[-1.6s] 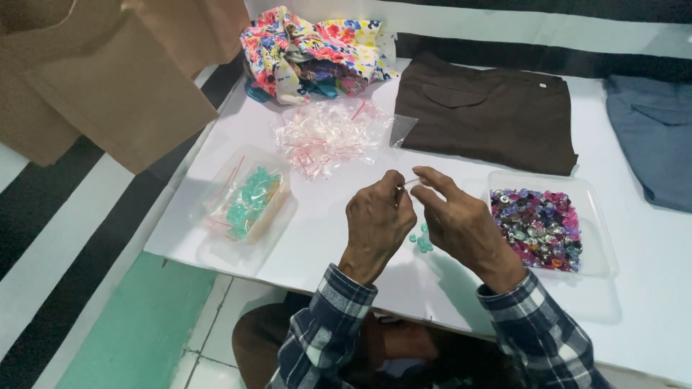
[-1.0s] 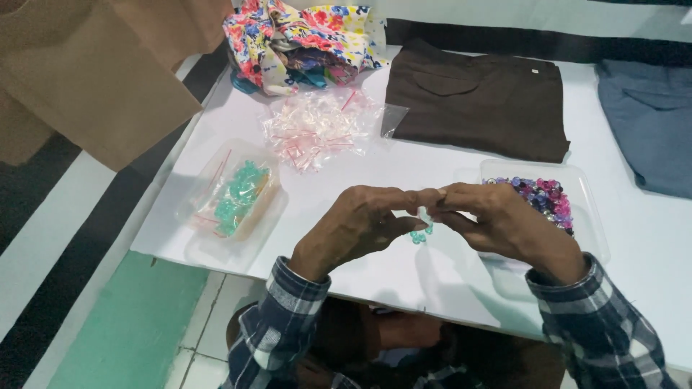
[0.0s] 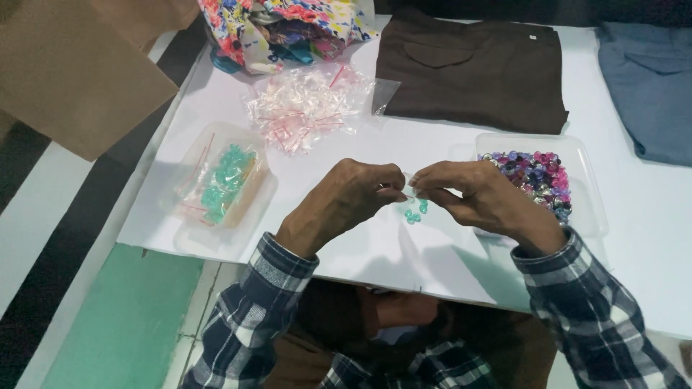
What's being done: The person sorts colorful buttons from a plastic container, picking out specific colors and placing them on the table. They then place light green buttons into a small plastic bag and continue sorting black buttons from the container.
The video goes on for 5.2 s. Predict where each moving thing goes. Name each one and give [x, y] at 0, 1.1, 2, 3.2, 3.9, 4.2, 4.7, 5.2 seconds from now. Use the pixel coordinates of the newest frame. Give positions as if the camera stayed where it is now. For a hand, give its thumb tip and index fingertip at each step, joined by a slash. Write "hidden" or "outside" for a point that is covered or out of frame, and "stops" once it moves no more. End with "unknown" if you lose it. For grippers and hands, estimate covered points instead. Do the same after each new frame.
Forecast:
light green buttons: [423, 204] [423, 204] [431, 203] [402, 160] hidden hidden hidden hidden
light green buttons: hidden [414, 203] [414, 203] [414, 203] [414, 203] [417, 205] [425, 178] [409, 182]
left hand: [399, 199]/[403, 193] [382, 199]/[385, 196] [384, 192]/[388, 189] [398, 190]/[400, 189] [390, 191]/[391, 189] [389, 193]/[393, 189] [395, 193]/[397, 190] [401, 195]/[403, 191]
right hand: [425, 193]/[413, 192] [431, 210]/[417, 192] [432, 209]/[425, 197] [409, 185]/[407, 167] [426, 202]/[423, 191] [421, 212]/[417, 204] [427, 184]/[421, 173] [419, 183]/[407, 154]

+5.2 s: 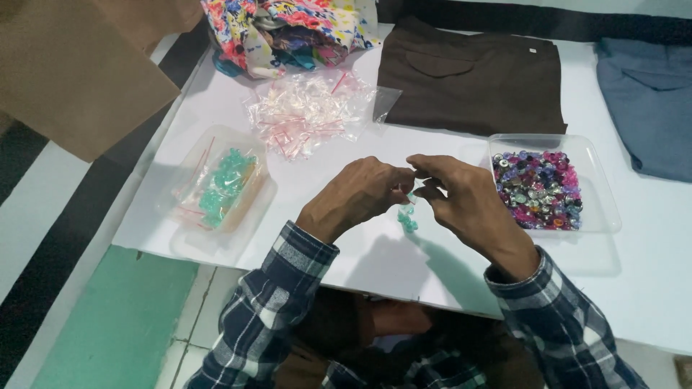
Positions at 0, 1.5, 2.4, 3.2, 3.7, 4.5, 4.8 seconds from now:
small clear zip bag: [412, 191] [401, 190] [387, 188] [394, 193] [406, 193] [414, 188] [418, 181]
light green buttons: [404, 214] [406, 178] hidden hidden hidden hidden hidden
light green buttons: [409, 225] [409, 225] [403, 213] [426, 181] [413, 177] hidden hidden
left hand: [404, 201]/[406, 196] [394, 200]/[397, 193] [379, 196]/[380, 190] [388, 199]/[390, 194] [400, 198]/[399, 193] [406, 200]/[410, 191] [408, 197]/[412, 177]
right hand: [423, 189]/[412, 160] [411, 186]/[407, 170] [410, 226]/[400, 214] [422, 191]/[420, 174] [417, 185]/[411, 167] [424, 175]/[421, 174] [425, 175]/[423, 179]

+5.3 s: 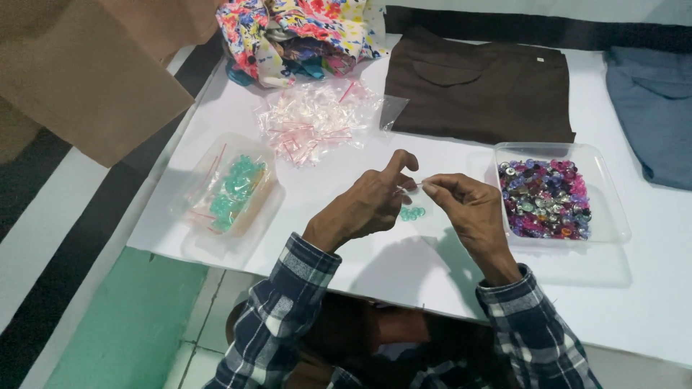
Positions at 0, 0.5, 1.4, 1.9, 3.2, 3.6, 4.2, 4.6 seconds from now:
small clear zip bag: [412, 202] [402, 207] [264, 181] [222, 176] hidden hidden hidden hidden
left hand: [400, 204]/[415, 174] [411, 201]/[407, 201] [235, 165]/[234, 157] [198, 182]/[195, 176] [527, 174]/[552, 166] [515, 166]/[519, 165] [531, 179]/[541, 180] [517, 179]/[516, 181]
right hand: [424, 188]/[423, 180] [414, 196]/[414, 192] [276, 179]/[279, 163] [236, 189]/[243, 174] [551, 187]/[535, 178] [550, 183]/[543, 179] [577, 187]/[564, 179] [542, 204]/[530, 194]

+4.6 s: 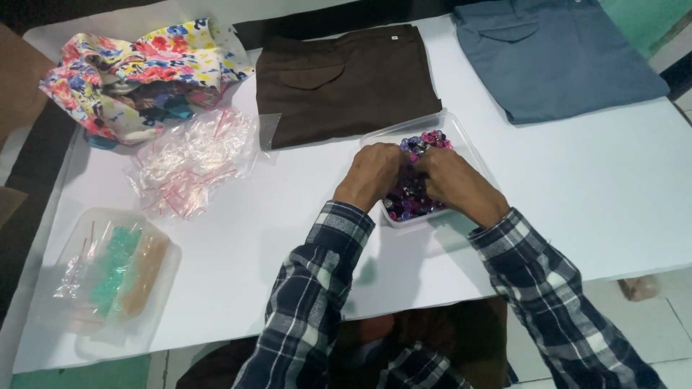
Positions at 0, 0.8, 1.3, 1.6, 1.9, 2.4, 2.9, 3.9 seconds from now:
black button: hidden hidden [422, 146] [429, 139] [437, 148] [438, 135] [429, 141] [439, 150]
left hand: [395, 166]/[396, 168] [397, 161]/[412, 158] [399, 166]/[414, 156] [409, 175]/[410, 171] [417, 190]/[419, 181] [423, 165]/[432, 157] [415, 153]/[418, 141] [430, 183]/[434, 183]
right hand: [426, 181]/[415, 175] [420, 167]/[413, 157] [424, 148]/[422, 144] [428, 140]/[428, 143] [434, 139]/[429, 144] [443, 136]/[435, 129] [433, 144]/[428, 137] [444, 154]/[438, 143]

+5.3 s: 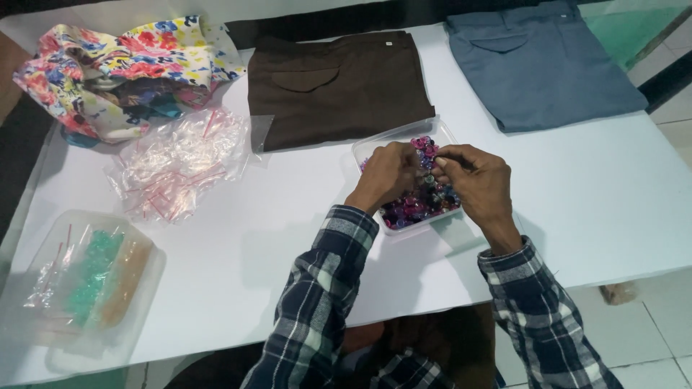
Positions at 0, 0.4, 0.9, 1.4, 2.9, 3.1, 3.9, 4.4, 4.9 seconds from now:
black button: [437, 157] [437, 154] [441, 152] [433, 158] [383, 171] [319, 201] [306, 213] [299, 219] [299, 219]
black button: hidden hidden hidden [418, 158] [376, 169] [313, 200] [299, 215] [292, 223] [292, 223]
left hand: [413, 174]/[417, 164] [424, 156]/[427, 146] [412, 176]/[416, 175] [417, 169]/[427, 161] [374, 172]/[381, 163] [303, 202]/[304, 194] [322, 205]/[321, 197] [382, 172]/[389, 169] [393, 160]/[400, 160]
right hand: [440, 162]/[434, 153] [441, 161]/[435, 150] [445, 159]/[438, 148] [438, 165]/[430, 151] [388, 175]/[377, 163] [319, 205]/[311, 195] [393, 190]/[385, 182] [422, 183]/[409, 180] [445, 159]/[434, 153]

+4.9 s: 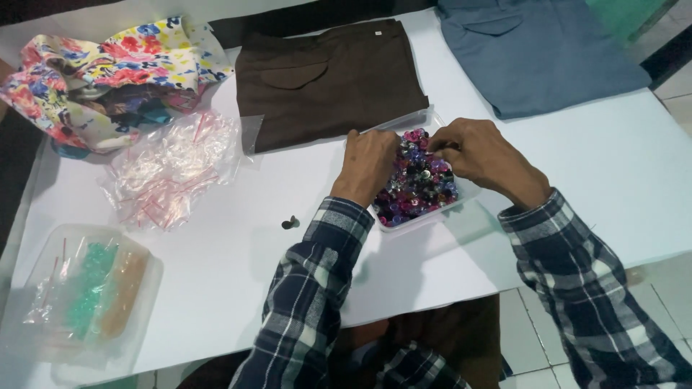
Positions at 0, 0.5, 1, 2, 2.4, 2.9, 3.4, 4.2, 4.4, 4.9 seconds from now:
black button: [430, 147] [427, 151] [416, 150] [320, 201] [300, 231] [294, 232] stops
black button: hidden hidden [407, 149] [308, 205] [285, 237] stops
left hand: [385, 155]/[393, 155] [392, 152]/[399, 152] [410, 154]/[415, 142] [286, 217]/[288, 209] [270, 244]/[270, 235] [272, 237]/[264, 225] [384, 187]/[398, 180] [392, 169]/[399, 167] [387, 171]/[397, 168] [378, 172]/[392, 162]
right hand: [437, 152]/[425, 147] [435, 156]/[425, 144] [416, 157]/[410, 144] [302, 219]/[298, 205] [289, 237]/[284, 231] [290, 236]/[284, 221] [426, 180]/[415, 173] [420, 172]/[415, 164] [417, 177]/[412, 170] [416, 170]/[408, 167]

